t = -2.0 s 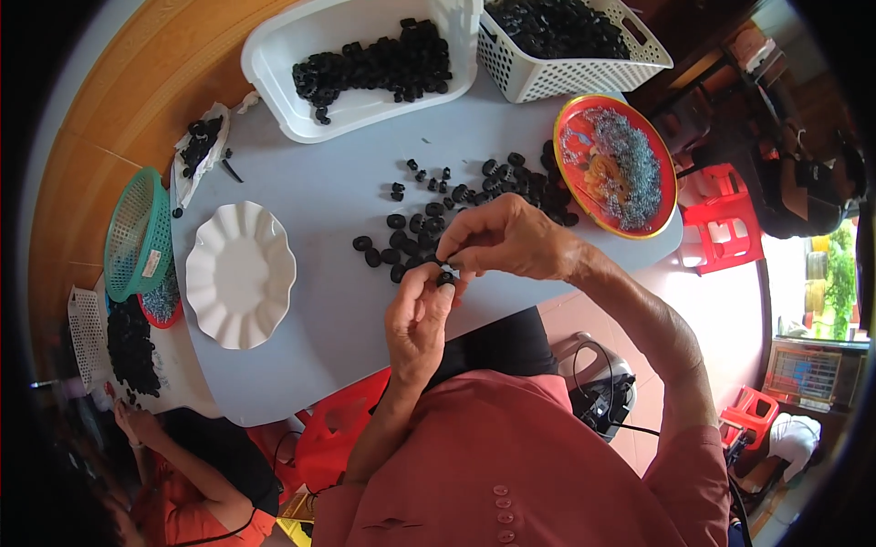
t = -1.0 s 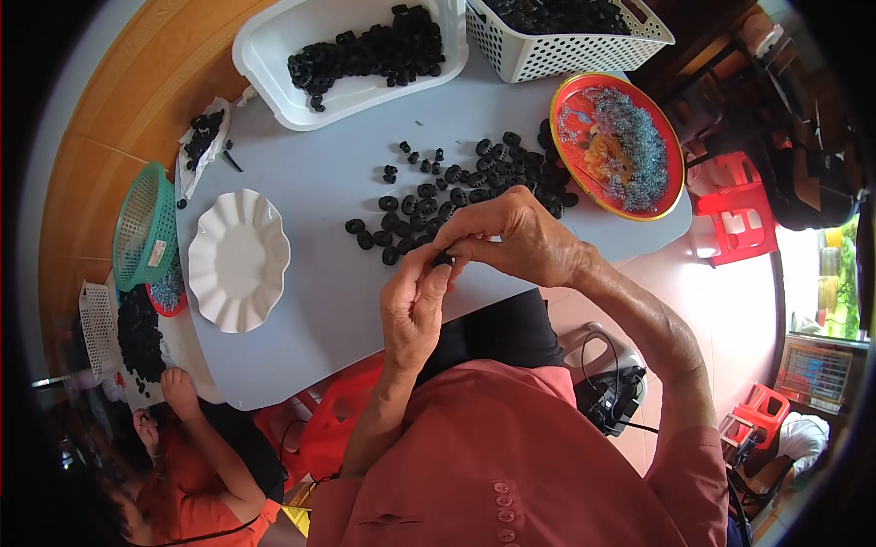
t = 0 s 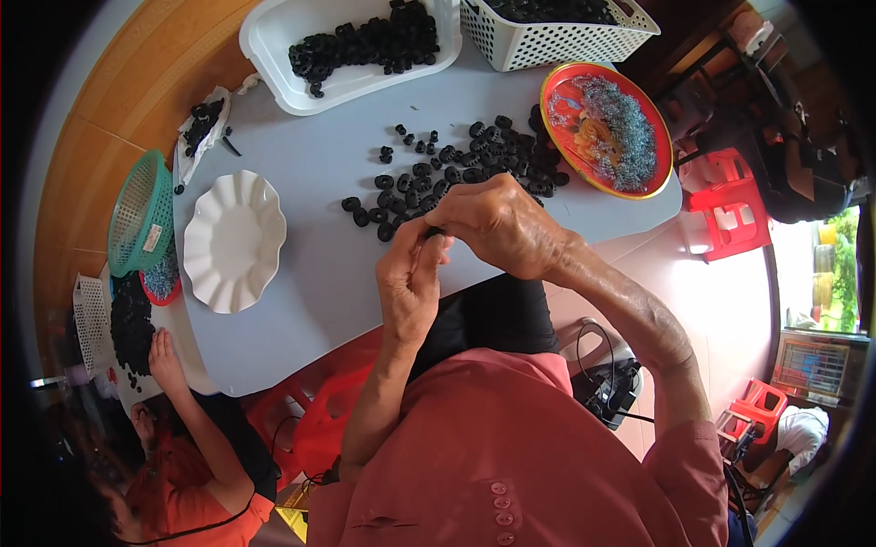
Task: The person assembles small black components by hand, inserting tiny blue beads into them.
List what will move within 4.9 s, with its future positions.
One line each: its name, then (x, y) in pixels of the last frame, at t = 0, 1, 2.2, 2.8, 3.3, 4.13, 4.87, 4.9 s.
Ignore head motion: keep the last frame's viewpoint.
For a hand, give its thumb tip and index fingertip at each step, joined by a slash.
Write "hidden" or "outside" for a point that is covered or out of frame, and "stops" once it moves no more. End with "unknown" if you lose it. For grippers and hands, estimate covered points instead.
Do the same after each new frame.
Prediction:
small black plastic plug: (385, 159) (385, 159) (435, 220) hidden hidden (440, 222) hidden hidden
right hand: (451, 225)/(438, 222) (469, 131)/(466, 129) (452, 223)/(437, 217) (453, 221)/(432, 223) (452, 226)/(438, 225) stops

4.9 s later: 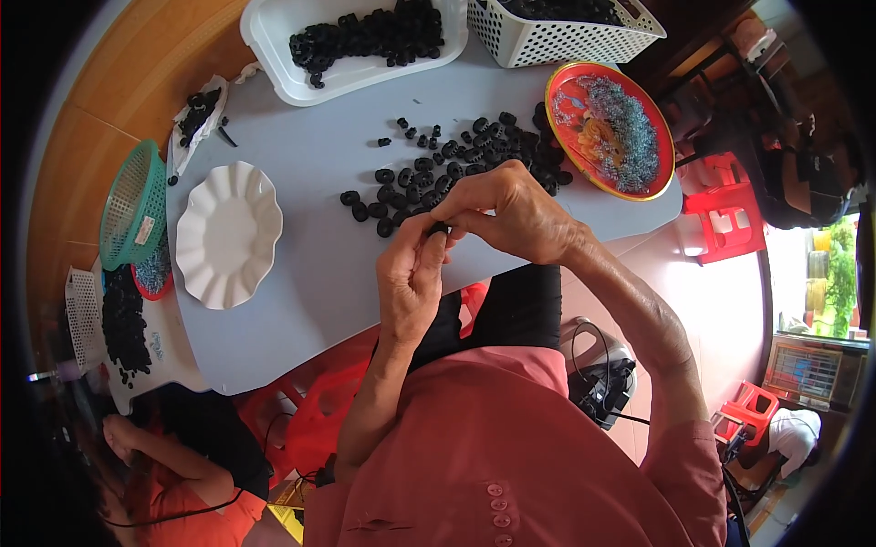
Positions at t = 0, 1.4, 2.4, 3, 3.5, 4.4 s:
black oval plastic shell: (385, 176) (385, 176) (385, 176) (385, 176) (385, 176) (443, 225)
left hand: (441, 232)/(447, 217) (431, 228)/(456, 243) (392, 220)/(433, 221) (391, 220)/(429, 221) (346, 180)/(354, 169) (445, 232)/(444, 215)
right hand: (457, 221)/(440, 219) (452, 251)/(445, 203) (496, 45)/(500, 23) (483, 244)/(475, 219) (487, 230)/(479, 214) (489, 220)/(481, 208)

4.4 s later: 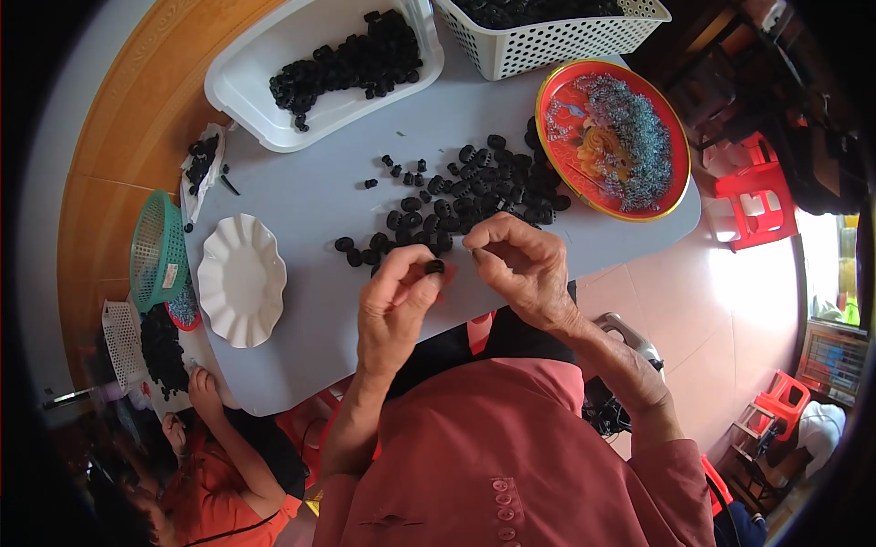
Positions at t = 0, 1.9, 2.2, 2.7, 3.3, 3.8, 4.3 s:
black oval plastic shell: (434, 267) (457, 281) (456, 280) (434, 271) (439, 275) (450, 270) (445, 264)
small black plastic plug: (371, 183) (371, 182) (378, 188) (432, 263) (444, 271) (455, 264) (449, 258)
left hand: (435, 275)/(434, 257) (457, 291)/(455, 276) (457, 291)/(455, 275) (435, 278)/(435, 261) (437, 281)/(440, 268) (452, 275)/(450, 261) (444, 270)/(447, 261)
right hand: (480, 258)/(470, 247) (379, 177)/(366, 171) (392, 185)/(382, 180) (447, 264)/(436, 260) (457, 270)/(446, 269) (468, 264)/(456, 258) (464, 263)/(451, 260)

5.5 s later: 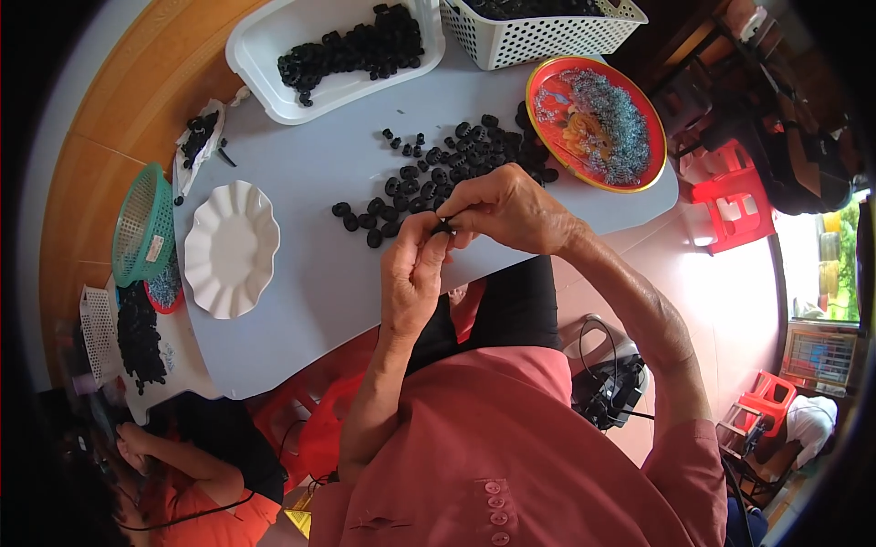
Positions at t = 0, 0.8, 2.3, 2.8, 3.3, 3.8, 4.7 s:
right hand: (457, 224)/(445, 221) (456, 217)/(445, 215) (456, 214)/(443, 211) (457, 221)/(438, 211) (452, 243)/(437, 196) (444, 257)/(436, 200) (443, 258)/(435, 210)

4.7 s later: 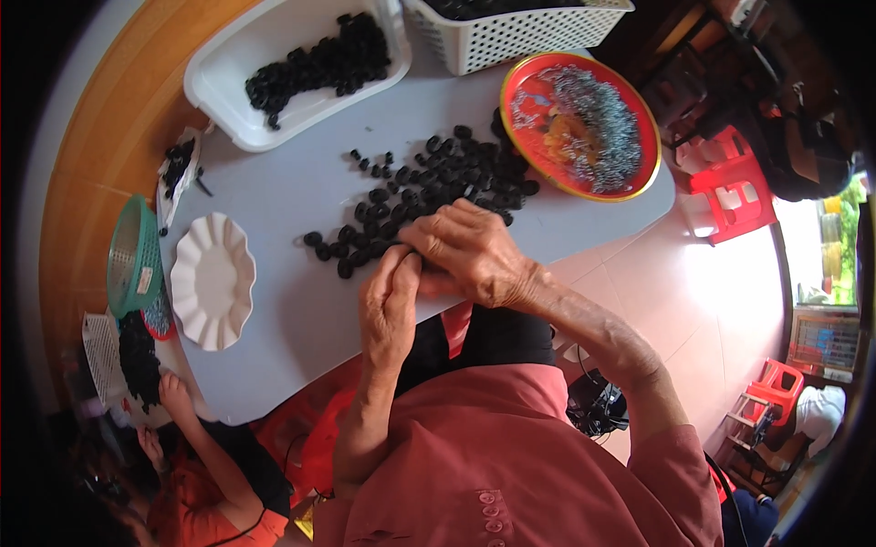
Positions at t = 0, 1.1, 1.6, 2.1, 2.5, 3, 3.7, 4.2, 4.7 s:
black oval plastic shell: hidden hidden hidden hidden hidden hidden (421, 176) (420, 233) (426, 244)
left hand: (408, 256)/(417, 260) (426, 257)/(438, 251) (426, 256)/(438, 252) (426, 255)/(437, 251) (429, 255)/(441, 251) (432, 255)/(443, 250) (431, 253)/(438, 245) (420, 240)/(421, 221) (425, 252)/(424, 231)
right hand: (422, 282)/(409, 234) (512, 33)/(519, 36) (550, 105)/(553, 109) (557, 91)/(556, 88) (543, 116)/(538, 110) (502, 122)/(502, 119) (436, 176)/(419, 166) (440, 236)/(426, 218) (448, 256)/(441, 236)

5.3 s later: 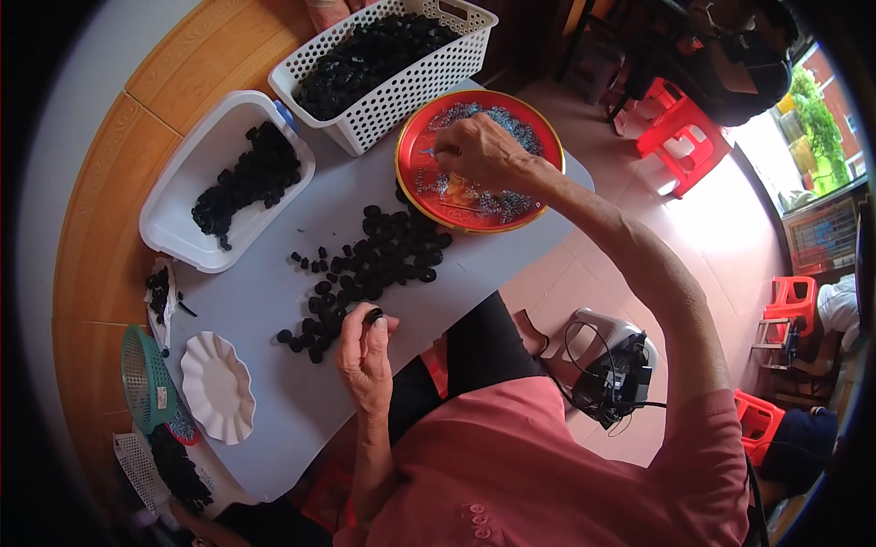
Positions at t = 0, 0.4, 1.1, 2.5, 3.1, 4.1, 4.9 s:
small black plastic plug: hidden hidden hidden hidden (314, 266) (372, 312) hidden
right hand: (444, 161)/(449, 158) (448, 168)/(445, 161) (378, 298)/(366, 291) (345, 265)/(330, 260) (346, 272)/(327, 271) (380, 311)/(367, 304) (377, 321)/(356, 319)

